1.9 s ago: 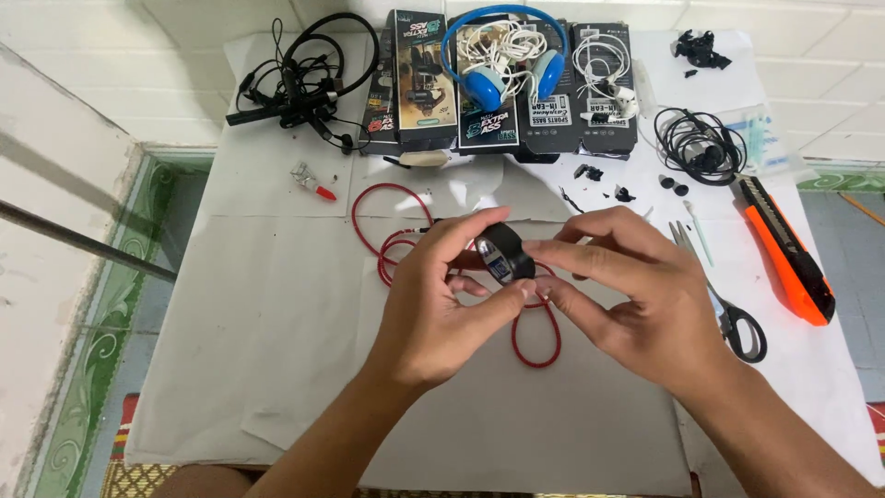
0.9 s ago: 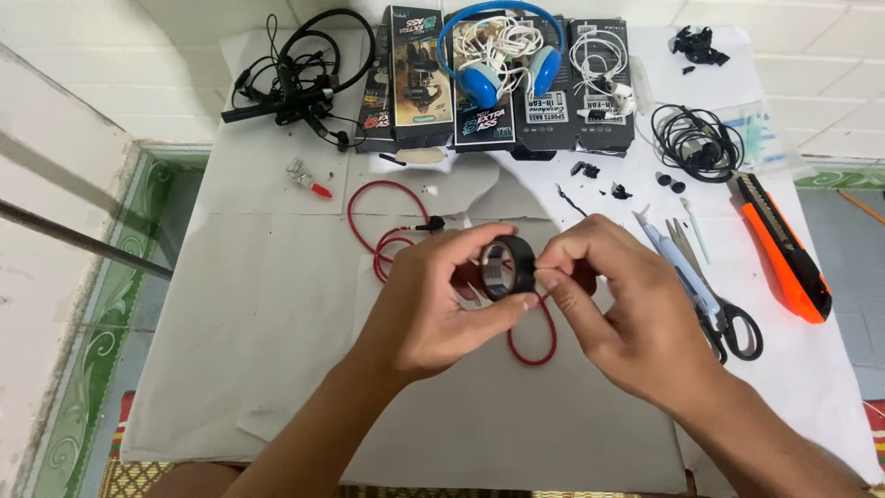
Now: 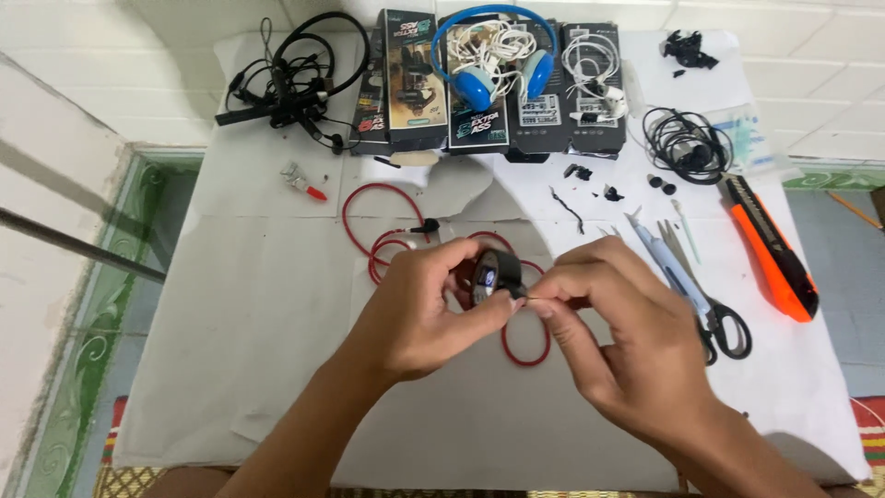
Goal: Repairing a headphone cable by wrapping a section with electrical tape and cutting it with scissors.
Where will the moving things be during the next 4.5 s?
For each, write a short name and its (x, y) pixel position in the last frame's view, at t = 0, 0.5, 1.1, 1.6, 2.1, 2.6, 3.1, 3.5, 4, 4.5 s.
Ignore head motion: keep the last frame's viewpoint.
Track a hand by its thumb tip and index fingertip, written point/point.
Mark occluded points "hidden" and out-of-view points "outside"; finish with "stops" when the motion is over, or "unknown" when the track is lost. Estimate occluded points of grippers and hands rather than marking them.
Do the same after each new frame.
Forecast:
black electrical tape roll: (495, 277) (534, 342) (586, 370) (585, 381) (554, 323) (527, 305) (525, 322) (524, 323) (527, 308) (505, 311)
black-handled scissors: (694, 284) (694, 284) (694, 284) (694, 284) (699, 290) (737, 284) (656, 318) (709, 235) (614, 261) (550, 232)
left hand: (507, 309)/(508, 289) (538, 344)/(540, 328) (591, 373)/(588, 362) (603, 363)/(602, 359) (544, 295)/(547, 307) (483, 265)/(523, 273) (493, 279)/(527, 302) (495, 279)/(528, 303) (517, 310)/(527, 288) (492, 280)/(496, 269)
right hand: (539, 305)/(542, 296) (561, 355)/(557, 343) (599, 451)/(614, 311) (573, 417)/(570, 352) (703, 357)/(738, 366) (769, 349)/(771, 338) (697, 396)/(700, 314) (701, 316)/(698, 288) (540, 356)/(553, 268) (501, 307)/(517, 269)

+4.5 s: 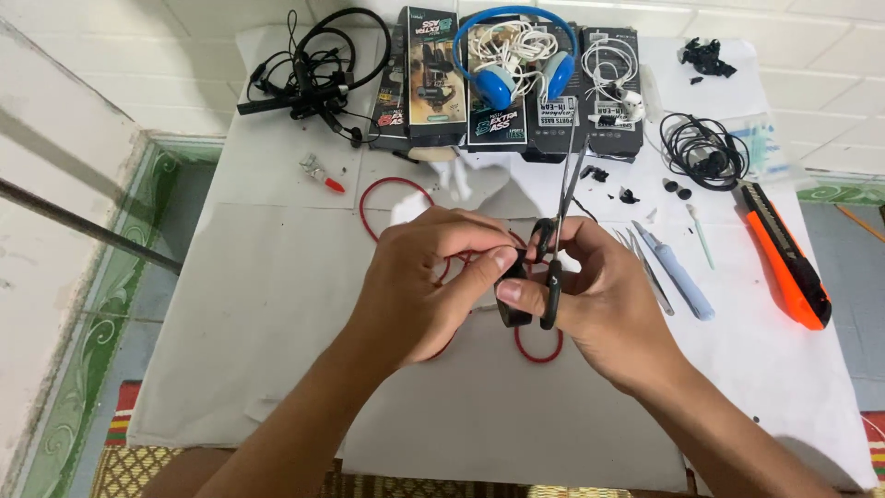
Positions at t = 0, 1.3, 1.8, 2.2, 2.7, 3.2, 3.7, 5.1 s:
black electrical tape roll: (514, 296) (522, 305) (536, 304) (533, 312) (492, 270) (523, 322) (536, 321) (492, 253)
black-handled scissors: (560, 221) (598, 306) (580, 313) (579, 313) (736, 245) (651, 247) (625, 244) (671, 284)
left hand: (503, 264)/(507, 254) (523, 268)/(516, 300) (533, 279)/(533, 283) (533, 279)/(536, 272) (534, 285)/(528, 264) (528, 350)/(548, 318) (531, 354)/(541, 320) (506, 232)/(524, 213)
right hand: (510, 293)/(526, 257) (618, 372)/(632, 284) (599, 371)/(624, 301) (594, 371)/(623, 306) (681, 330)/(695, 271) (574, 330)/(592, 275) (568, 324)/(587, 272) (591, 342)/(621, 321)

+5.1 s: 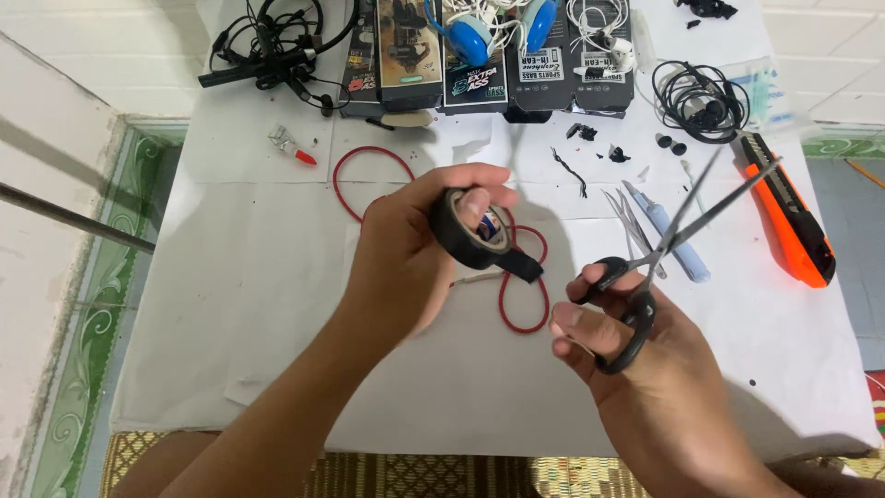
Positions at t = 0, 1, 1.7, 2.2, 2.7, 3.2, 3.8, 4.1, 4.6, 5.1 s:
black electrical tape roll: (470, 227) (520, 266) (506, 252) (496, 257) (432, 189) (455, 198) (499, 227) (532, 265) (528, 264) (521, 271)
black-handled scissors: (661, 250) (663, 258) (648, 265) (651, 265) (569, 352) (561, 344) (676, 277) (669, 258) (688, 238) (682, 248)
left hand: (483, 203)/(504, 183) (516, 257)/(530, 255) (482, 248)/(507, 230) (489, 246)/(503, 222) (440, 199)/(458, 165) (449, 200)/(477, 193) (500, 236)/(521, 230) (528, 259)/(543, 269) (513, 264)/(526, 255) (503, 276)/(511, 240)
right hand: (581, 317)/(613, 294) (579, 336)/(584, 297) (559, 328)/(585, 304) (574, 339)/(585, 316) (556, 436)/(569, 412) (558, 413)/(570, 422) (572, 351)/(590, 320) (580, 327)/(600, 291) (606, 318)/(619, 277) (602, 327)/(611, 291)

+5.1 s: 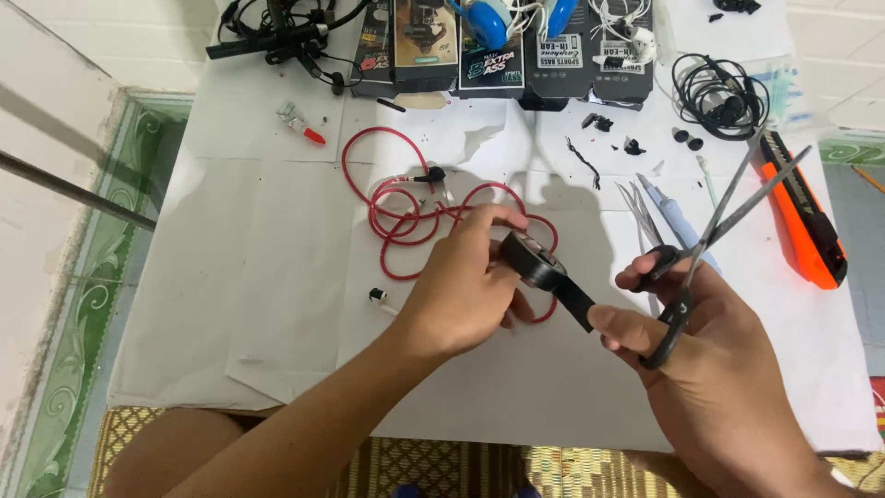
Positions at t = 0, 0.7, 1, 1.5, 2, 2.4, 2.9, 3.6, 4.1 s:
black electrical tape roll: (532, 261) (583, 289) (588, 289) (572, 297) (568, 309) (582, 301) (570, 298) (607, 279) (603, 265)
black-handled scissors: (702, 245) (692, 249) (706, 249) (728, 226) (719, 226) (716, 226) (668, 243) (638, 220) (633, 226)
left hand: (514, 266)/(523, 230) (569, 337)/(568, 293) (572, 325)/(577, 308) (577, 321)/(583, 308) (580, 321)/(590, 313) (577, 296)/(589, 316) (549, 287)/(563, 269) (540, 302)/(548, 277) (545, 279)/(556, 281)
right hand: (614, 322)/(625, 286) (616, 319)/(631, 281) (627, 314)/(640, 277) (660, 292)/(651, 264) (666, 291)/(647, 266) (659, 291)/(645, 268) (605, 317)/(637, 259) (625, 284)/(655, 217) (619, 290)/(662, 215)

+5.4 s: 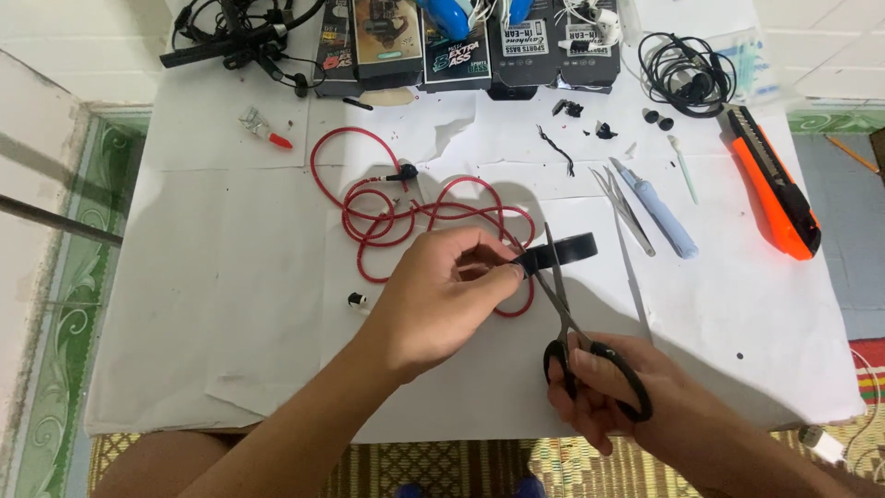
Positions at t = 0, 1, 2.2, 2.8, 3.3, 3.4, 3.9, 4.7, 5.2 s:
black electrical tape roll: (570, 250) (583, 245) (576, 221) stops
black-handled scissors: (564, 313) (565, 304) (723, 185) (610, 196) (606, 217) (605, 221) (722, 124) (560, 295) (546, 289)
short piece of black tape: hidden hidden (552, 264) (552, 297) (569, 324) (570, 329) (554, 319) (526, 212) (516, 216)
left hand: (511, 279)/(522, 280) (519, 288)/(525, 294) (534, 290)/(540, 285) (520, 278)/(525, 308) (544, 333)/(550, 334) (549, 339)/(553, 343) (534, 330)/(535, 340) (513, 247)/(514, 229) (513, 250)/(516, 239)
right hand: (565, 343)/(557, 385) (575, 333)/(569, 380) (614, 274)/(629, 218) (578, 286)/(577, 229) (589, 310)/(571, 244) (588, 310)/(575, 249) (652, 210)/(640, 175) (546, 360)/(537, 362) (531, 346)/(536, 360)

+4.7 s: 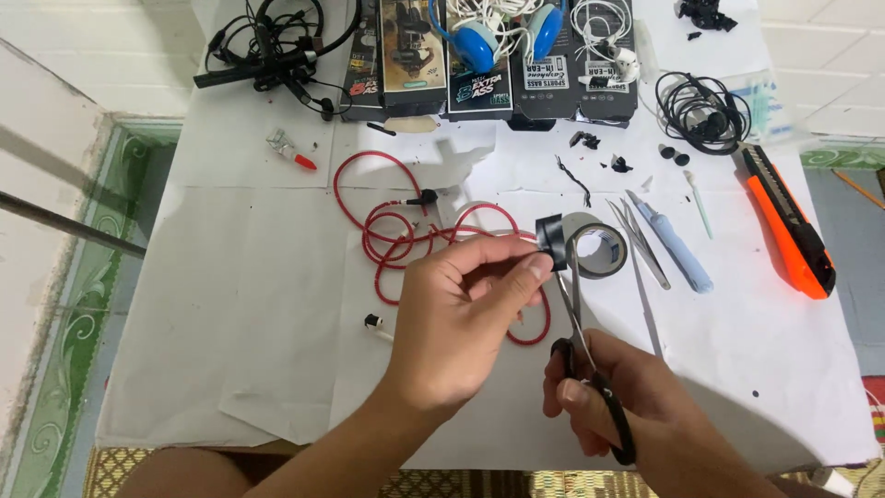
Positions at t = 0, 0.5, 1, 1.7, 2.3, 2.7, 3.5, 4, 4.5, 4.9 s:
black-handled scissors: (577, 321) (564, 315) (563, 310) (562, 306) (564, 311) (561, 309) (579, 317) (571, 323) (654, 281) (602, 326)
short piece of black tape: (552, 241) (542, 244) (541, 241) (537, 236) (537, 240) (533, 241) (542, 260) (541, 274) (507, 233) (531, 250)
left hand: (539, 274)/(538, 257) (539, 277)/(541, 266) (537, 274)/(537, 263) (537, 274)/(535, 260) (537, 276)/(539, 263) (534, 278)/(533, 261) (509, 253)/(516, 251) (523, 278)/(519, 275) (495, 251)/(493, 234) (516, 271)/(514, 244)
right hand: (562, 386)/(553, 386) (549, 370)/(552, 385) (546, 363)/(555, 385) (542, 362)/(567, 393) (551, 375)/(554, 398) (548, 389)/(552, 382) (555, 381)/(625, 323) (552, 388)/(621, 329) (622, 344)/(616, 334) (603, 384)/(579, 390)

